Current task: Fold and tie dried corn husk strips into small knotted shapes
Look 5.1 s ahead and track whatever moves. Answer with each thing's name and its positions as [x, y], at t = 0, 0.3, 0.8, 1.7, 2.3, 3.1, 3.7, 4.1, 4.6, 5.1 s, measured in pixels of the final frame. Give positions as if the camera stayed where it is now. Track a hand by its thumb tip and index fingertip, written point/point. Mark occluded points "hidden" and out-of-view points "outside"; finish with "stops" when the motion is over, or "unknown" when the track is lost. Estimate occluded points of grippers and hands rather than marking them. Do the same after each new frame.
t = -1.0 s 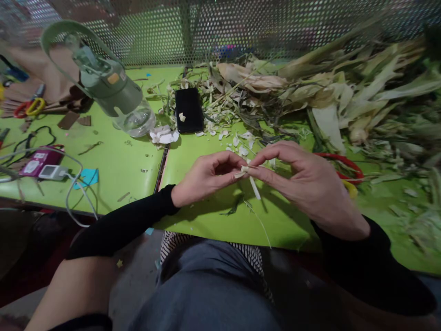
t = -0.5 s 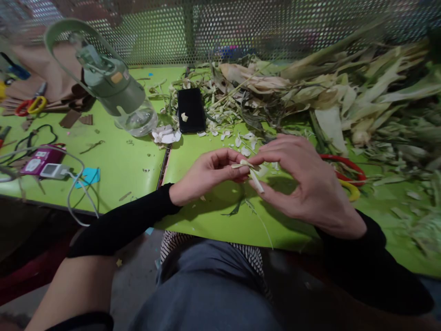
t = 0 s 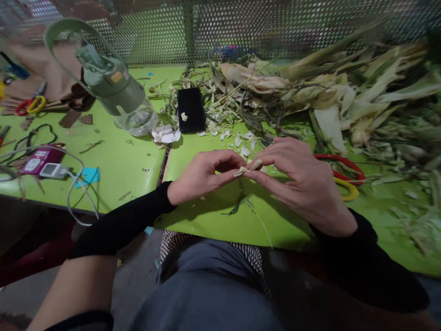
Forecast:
left hand: [258, 175]/[244, 172] [256, 169]/[247, 162] [253, 169]/[241, 166] [256, 171]/[237, 168] [251, 171]/[235, 169] [235, 175]/[234, 175] [239, 162]/[242, 148] [245, 169]/[241, 163] [237, 167]/[242, 165] [237, 166]/[241, 165]
right hand: [246, 171]/[250, 173] [247, 167]/[250, 167] [245, 164]/[248, 168] [246, 165]/[248, 167] [248, 165]/[246, 167] [246, 171]/[238, 170] [251, 158]/[252, 163] [246, 162]/[246, 166] [244, 164]/[243, 169] [243, 166]/[244, 172]

